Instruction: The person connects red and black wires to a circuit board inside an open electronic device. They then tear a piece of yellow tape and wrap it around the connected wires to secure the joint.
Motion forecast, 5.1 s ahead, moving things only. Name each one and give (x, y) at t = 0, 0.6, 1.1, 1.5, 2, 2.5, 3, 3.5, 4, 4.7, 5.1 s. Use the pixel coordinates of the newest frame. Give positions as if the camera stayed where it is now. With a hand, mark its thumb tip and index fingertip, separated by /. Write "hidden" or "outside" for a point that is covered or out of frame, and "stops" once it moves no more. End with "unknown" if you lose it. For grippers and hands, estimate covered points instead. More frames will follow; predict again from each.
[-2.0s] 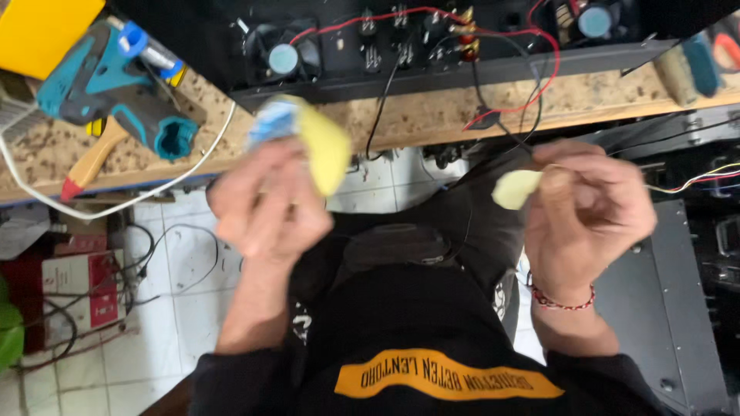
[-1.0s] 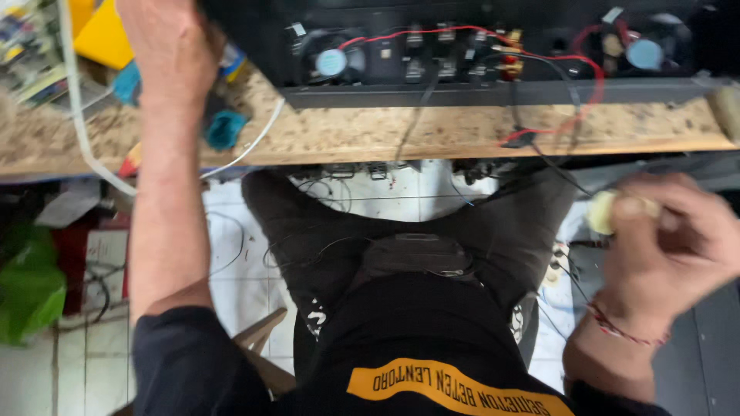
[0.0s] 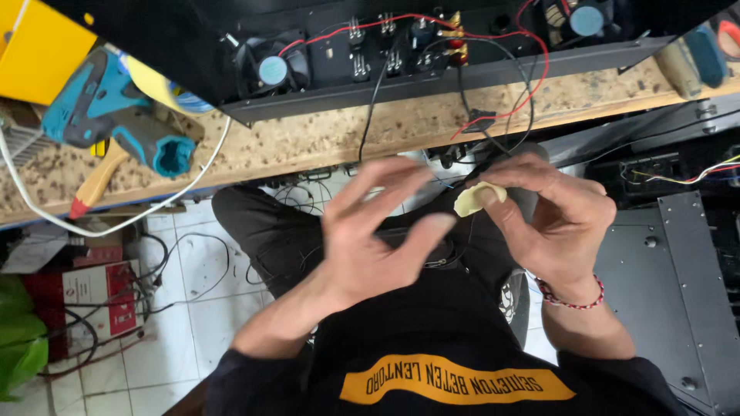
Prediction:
strip of yellow tape: (475, 199) (474, 199) (488, 198) (491, 190) (532, 170) (591, 175) (634, 129) (568, 35) outside (558, 12) (552, 10)
small scrap of yellow tape: hidden hidden hidden hidden (360, 201) (306, 146) (307, 143) (327, 123) hidden hidden hidden
red wire: (546, 52) (546, 52) (546, 52) (546, 52) (546, 52) (546, 52) (546, 52) (546, 52) (542, 33) (468, 7) outside
left hand: (443, 218)/(423, 176) (437, 210)/(454, 172) (468, 192)/(484, 196) (474, 198)/(478, 221) (336, 215)/(356, 199) (297, 148)/(295, 131) (285, 141)/(287, 125) (455, 63)/(489, 26) (492, 20)/(522, 20) (489, 7)/outside outside
right hand: (480, 187)/(487, 181) (478, 186)/(483, 180) (489, 178)/(488, 188) (487, 181)/(484, 190) (547, 160)/(553, 156) (600, 166)/(628, 146) (626, 119)/(648, 99) (570, 39)/(560, 36) outside/(547, 2) (550, 8)/(533, 13) (562, 0)/outside

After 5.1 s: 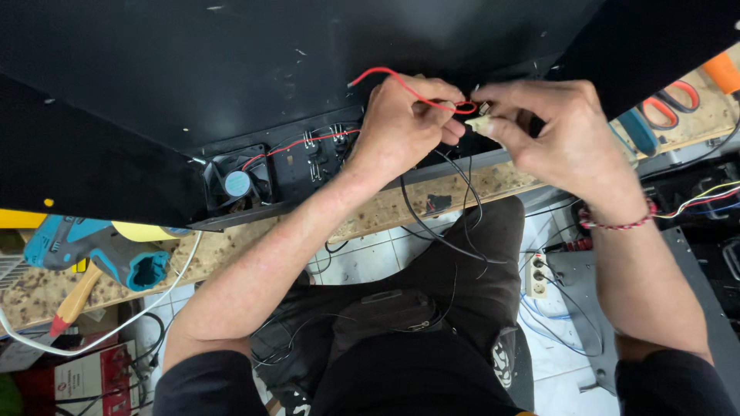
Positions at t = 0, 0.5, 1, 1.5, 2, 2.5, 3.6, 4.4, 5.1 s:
strip of yellow tape: (479, 122) (476, 91) (473, 87) (461, 114) (463, 114) (461, 116) stops
red wire: (419, 96) (451, 30) (472, 38) (502, 118) (501, 139) (496, 142) (493, 140) (510, 135) (532, 119)
left hand: (457, 102)/(467, 104) (450, 105)/(465, 94) (450, 98)/(460, 97) (442, 104)/(460, 91) (443, 110)/(445, 98) (442, 113)/(441, 106) (443, 106)/(443, 106) (446, 107)/(441, 102) (444, 111)/(434, 87)
right hand: (485, 114)/(474, 97) (464, 78)/(467, 86) (464, 71)/(466, 80) (465, 106)/(459, 86) (463, 102)/(464, 99) (461, 103)/(456, 103) (452, 115)/(459, 103) (451, 108)/(461, 111) (489, 93)/(480, 103)

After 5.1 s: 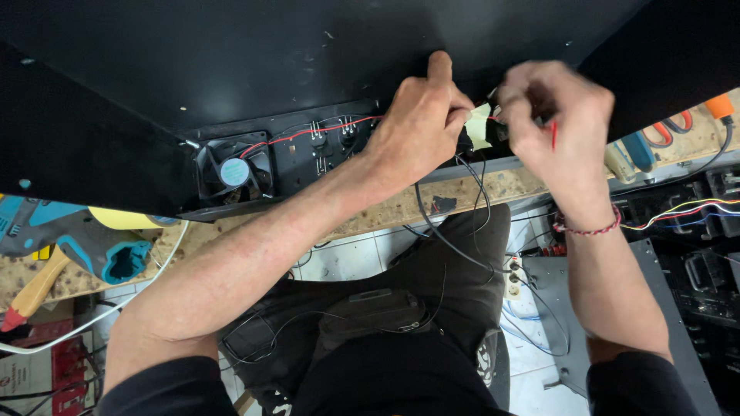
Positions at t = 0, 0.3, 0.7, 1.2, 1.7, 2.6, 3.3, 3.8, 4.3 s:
strip of yellow tape: (478, 125) (477, 129) (475, 130) (480, 128) (483, 119) (486, 95) (493, 90) (493, 95) (491, 121)
red wire: (553, 129) (519, 160) (498, 164) (499, 165) (521, 141) (518, 159) (519, 162) (522, 170) (520, 179)
left hand: (461, 113)/(455, 88) (460, 111)/(457, 88) (456, 109)/(457, 88) (463, 114)/(462, 83) (467, 113)/(460, 81) (467, 112)/(460, 84) (471, 111)/(455, 64) (467, 110)/(456, 66) (461, 109)/(458, 72)
right hand: (515, 99)/(505, 109) (477, 110)/(479, 109) (480, 113)/(490, 116) (478, 107)/(490, 114) (493, 109)/(485, 111) (494, 107)/(491, 123) (481, 110)/(496, 120) (483, 112)/(493, 125) (500, 109)/(479, 113)

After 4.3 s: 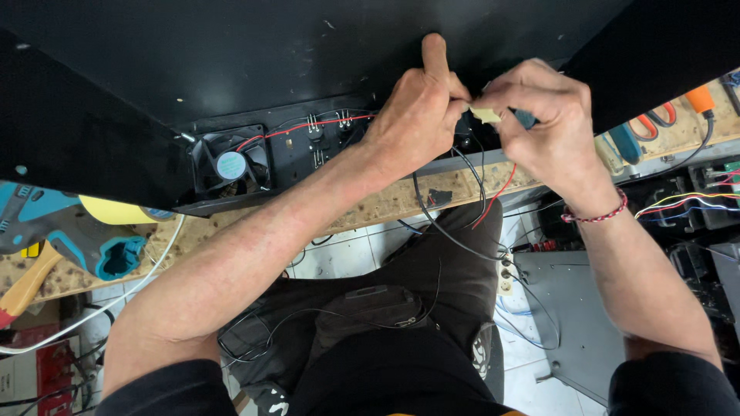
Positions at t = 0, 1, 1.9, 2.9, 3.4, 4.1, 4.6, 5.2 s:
strip of yellow tape: (484, 113) (477, 123) (479, 112) (479, 100) (491, 91) (489, 96) (477, 116) (488, 98)
red wire: (513, 170) (517, 174) (524, 171) (515, 180) (525, 110) (522, 187) (522, 188) (528, 173)
right hand: (494, 101)/(473, 105) (481, 109)/(482, 121) (482, 127)/(484, 109) (487, 96)/(489, 100) (525, 108)/(510, 61) (488, 98)/(502, 108) stops

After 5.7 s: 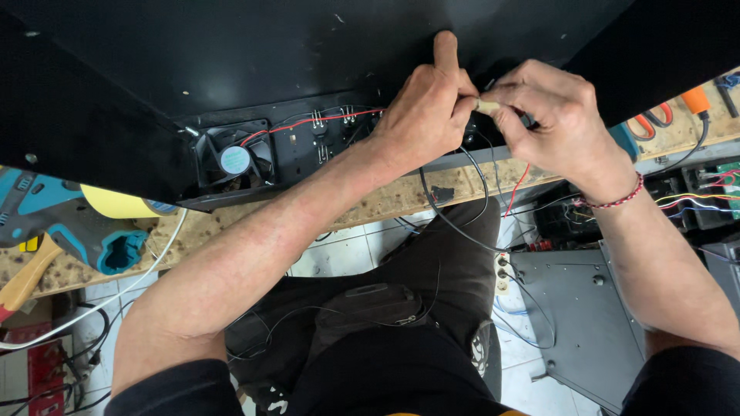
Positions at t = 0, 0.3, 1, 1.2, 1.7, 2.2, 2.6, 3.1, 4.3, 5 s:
strip of yellow tape: (487, 107) (487, 107) (488, 99) (486, 96) (486, 97) (487, 99) (488, 94) stops
red wire: (526, 171) (512, 172) (520, 125) (535, 112) (536, 112) (529, 117) (528, 153) (525, 107) stops
left hand: (464, 100)/(461, 72) (465, 100)/(462, 72) (462, 98)/(458, 74) (463, 96)/(458, 75) (469, 99)/(460, 82) (468, 104)/(459, 86) (470, 102)/(464, 79) (468, 100)/(464, 82) stops
right hand: (485, 98)/(482, 98) (492, 91)/(490, 101) (482, 132)/(481, 89) (489, 111)/(495, 70) (486, 113)/(507, 57) (489, 115)/(508, 56) (492, 110)/(499, 70) (492, 108)/(500, 59) (495, 109)/(508, 69) (495, 109)/(497, 74)

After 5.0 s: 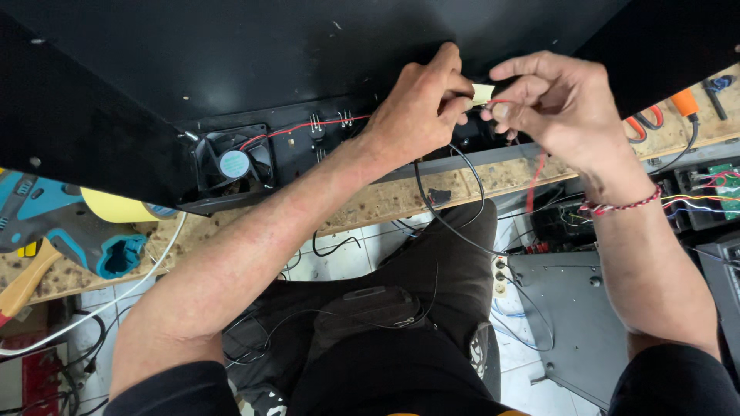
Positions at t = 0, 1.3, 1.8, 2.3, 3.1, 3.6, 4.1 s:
strip of yellow tape: (482, 94) (482, 96) (485, 98) (487, 98) (490, 90) (480, 110) (479, 111)
red wire: (520, 105) (531, 106) (522, 109) (540, 170) (531, 181) (532, 177) (534, 173)
left hand: (464, 101)/(456, 88) (464, 110)/(462, 104) (466, 107)/(472, 99) (461, 105)/(470, 105) (466, 101)/(455, 102) (448, 100)/(453, 91) (458, 97)/(457, 94)
right hand: (489, 112)/(491, 78) (485, 110)/(495, 77) (495, 109)/(481, 84) (481, 105)/(491, 120) (488, 97)/(490, 107) (499, 102)/(486, 100) (501, 102)/(493, 105)

